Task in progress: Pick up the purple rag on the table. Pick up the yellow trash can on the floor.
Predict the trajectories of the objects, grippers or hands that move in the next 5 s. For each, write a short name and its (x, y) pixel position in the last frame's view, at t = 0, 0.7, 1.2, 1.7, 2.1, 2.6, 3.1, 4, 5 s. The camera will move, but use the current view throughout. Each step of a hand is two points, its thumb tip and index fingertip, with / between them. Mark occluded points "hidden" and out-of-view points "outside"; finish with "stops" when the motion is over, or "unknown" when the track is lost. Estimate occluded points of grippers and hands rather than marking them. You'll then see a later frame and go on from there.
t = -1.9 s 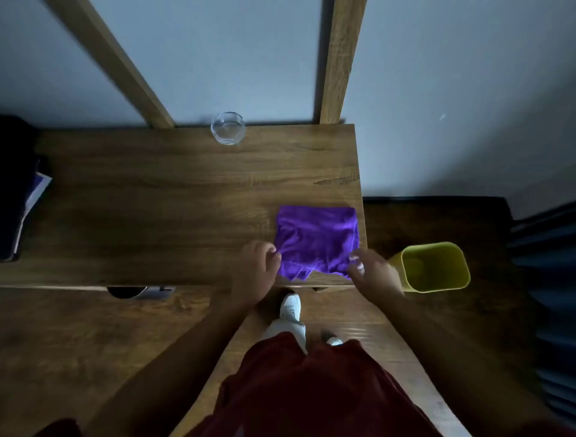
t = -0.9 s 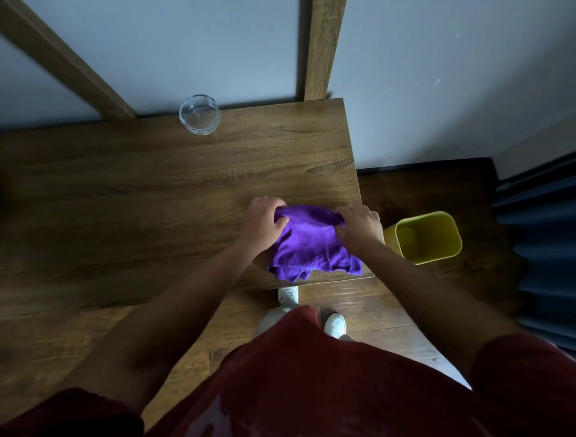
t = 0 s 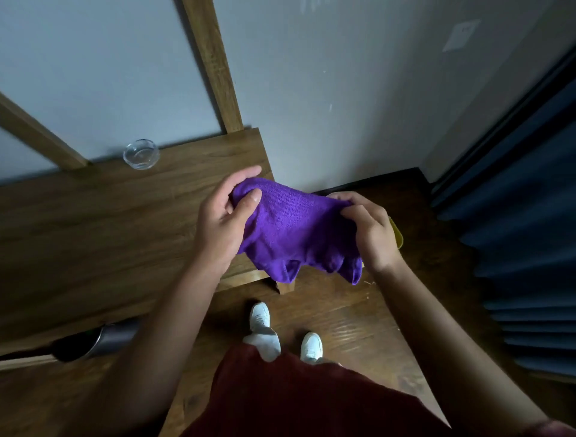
purple rag: (299, 229) (362, 315) (513, 413) outside (574, 326) (572, 252) (512, 260) (421, 287) (423, 298)
left hand: (258, 191)/(258, 169) (337, 280)/(348, 243) (494, 353)/(522, 335) outside outside outside (520, 237)/(527, 232) (423, 275)/(426, 273) (420, 295)/(416, 290)
right hand: (344, 211)/(325, 206) (426, 302)/(412, 295) outside outside outside outside (537, 265)/(540, 257) (431, 288)/(431, 288) (439, 288)/(434, 288)

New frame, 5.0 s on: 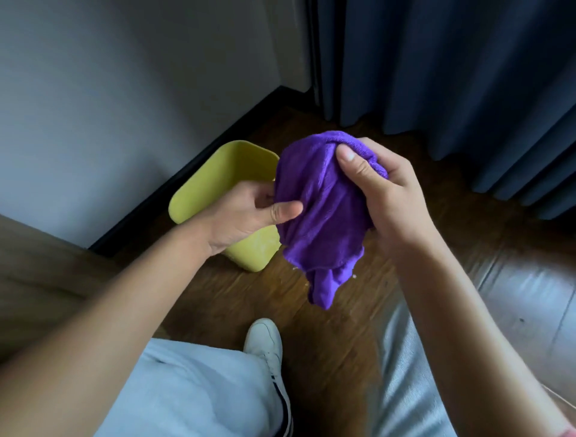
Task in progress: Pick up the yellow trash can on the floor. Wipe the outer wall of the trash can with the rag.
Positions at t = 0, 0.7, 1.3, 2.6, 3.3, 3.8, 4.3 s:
purple rag: (324, 212) (322, 223) (348, 253) (353, 270) (308, 216) (314, 225) (344, 280)
yellow trash can: (231, 200) (231, 200) (236, 203) (279, 241) (274, 247) (272, 245) (279, 243)
left hand: (303, 205)/(305, 205) (310, 190)/(310, 179) (251, 229)/(257, 201) (250, 214)/(255, 188) (254, 227)/(257, 204) (254, 228)/(258, 204) (260, 229)/(263, 205)
right hand: (338, 153)/(327, 160) (340, 198)/(337, 187) (351, 236)/(357, 205) (364, 254)/(359, 231) (273, 209)/(276, 189) (284, 219)/(287, 199) (353, 247)/(358, 241)

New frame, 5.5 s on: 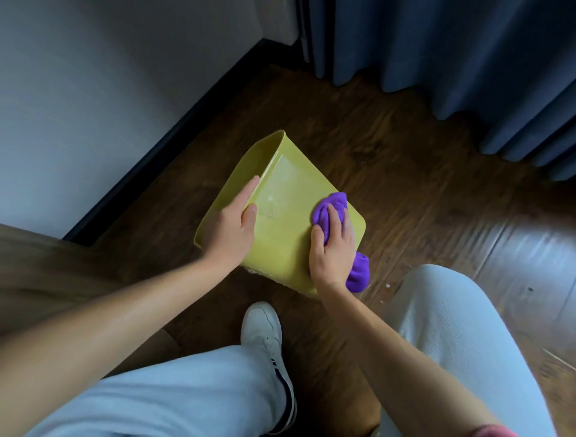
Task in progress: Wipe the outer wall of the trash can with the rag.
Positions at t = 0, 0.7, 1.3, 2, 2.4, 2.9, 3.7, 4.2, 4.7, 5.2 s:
purple rag: (339, 236) (346, 273) (298, 231) (344, 264) (354, 240) (295, 227) (346, 273) (355, 280) (363, 250) (372, 257)
yellow trash can: (279, 216) (280, 219) (289, 216) (286, 215) (284, 215) (295, 212) (289, 213) (289, 213) (293, 218) (294, 216)
left hand: (252, 206)/(252, 176) (247, 198)/(251, 171) (237, 196)/(240, 177) (233, 192)/(239, 174) (235, 188)/(241, 170) (235, 185)/(248, 185) (233, 194)/(235, 176) (248, 208)/(241, 176) (269, 262)/(277, 200) (275, 258)/(277, 195)
right hand: (319, 226)/(330, 207) (365, 243)/(370, 232) (261, 224)/(264, 201) (337, 255)/(351, 240) (341, 232)/(351, 215) (253, 219)/(258, 195) (324, 274)/(339, 248) (358, 254)/(367, 245) (358, 219)/(364, 205) (375, 218)/(381, 211)

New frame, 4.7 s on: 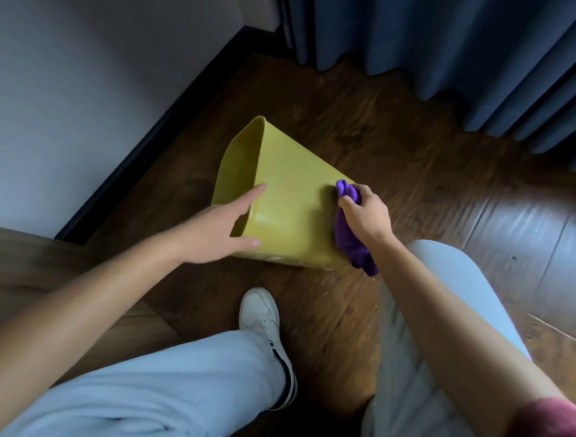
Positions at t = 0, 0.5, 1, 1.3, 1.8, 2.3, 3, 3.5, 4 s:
purple rag: (351, 228) (361, 235) (361, 239) (363, 238) (360, 232) (357, 231) (359, 232) (291, 170) (332, 206)
yellow trash can: (281, 198) (281, 196) (273, 214) (278, 208) (273, 220) (266, 218) (275, 222) (281, 223) (271, 216)
left hand: (260, 242)/(263, 181) (266, 238)/(262, 176) (257, 180)/(247, 143) (256, 191)/(262, 142) (248, 169)/(248, 137) (229, 175)/(236, 145) (231, 190)/(242, 151) (235, 175)/(248, 147) (222, 170)/(233, 146)
right hand: (345, 198)/(350, 184) (362, 196)/(367, 190) (362, 198)/(366, 193) (362, 198)/(366, 193) (355, 196)/(353, 189) (352, 196)/(349, 189) (355, 194)/(353, 187) (275, 128)/(270, 110) (300, 186)/(306, 173)

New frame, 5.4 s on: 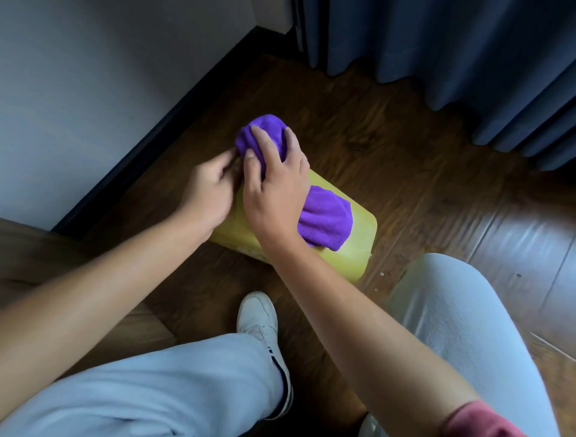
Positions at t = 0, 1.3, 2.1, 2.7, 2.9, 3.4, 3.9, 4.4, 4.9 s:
purple rag: (295, 185) (363, 266) (308, 198) (351, 239) (369, 240) (370, 240) (318, 205) (311, 221) (352, 257)
yellow trash can: (292, 216) (287, 215) (300, 209) (284, 200) (283, 202) (284, 203) (287, 205) (307, 200) (301, 196)
left hand: (239, 161)/(246, 143) (244, 164)/(251, 145) (247, 157)/(257, 143) (229, 149)/(240, 137) (224, 150)/(235, 140) (234, 161)/(248, 146) (248, 161)/(262, 153) (257, 154)/(268, 148) (258, 167)/(260, 138)
right hand: (254, 153)/(257, 131) (376, 221)/(378, 212) (265, 204)/(269, 177) (329, 242)/(336, 220) (357, 234)/(366, 218) (376, 225)/(384, 210) (288, 186)/(295, 163) (272, 227)/(275, 198) (350, 238)/(350, 218)

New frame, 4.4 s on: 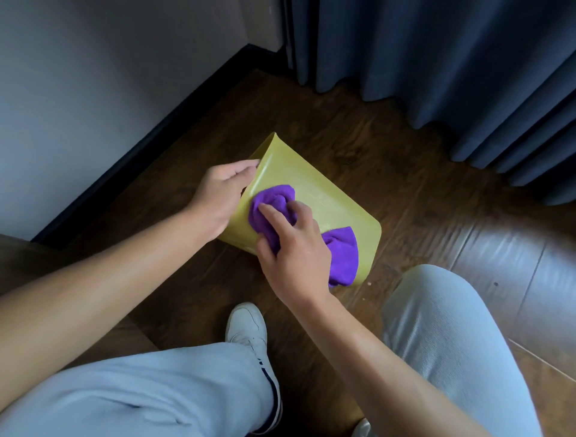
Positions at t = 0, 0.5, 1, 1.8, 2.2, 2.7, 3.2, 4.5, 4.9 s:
purple rag: (301, 232) (341, 267) (359, 252) (325, 261) (341, 251) (342, 260) stops
yellow trash can: (297, 212) (291, 208) (274, 204) (258, 203) (251, 202) (256, 205) (255, 204) (252, 213) (252, 212)
left hand: (250, 168)/(260, 162) (250, 179)/(253, 152) (229, 170)/(233, 146) (218, 155)/(211, 136) (220, 146)/(206, 116) (229, 191)/(223, 144) (219, 170)/(201, 177) (233, 170)/(231, 139) (226, 203)/(237, 160)
right hand: (264, 238)/(267, 210) (339, 249)/(339, 229) (362, 220)/(366, 202) (312, 256)/(312, 239) (343, 233)/(344, 219) (350, 230)/(348, 215) (349, 230)/(346, 216) (356, 230)/(356, 216) (353, 230)/(351, 217)

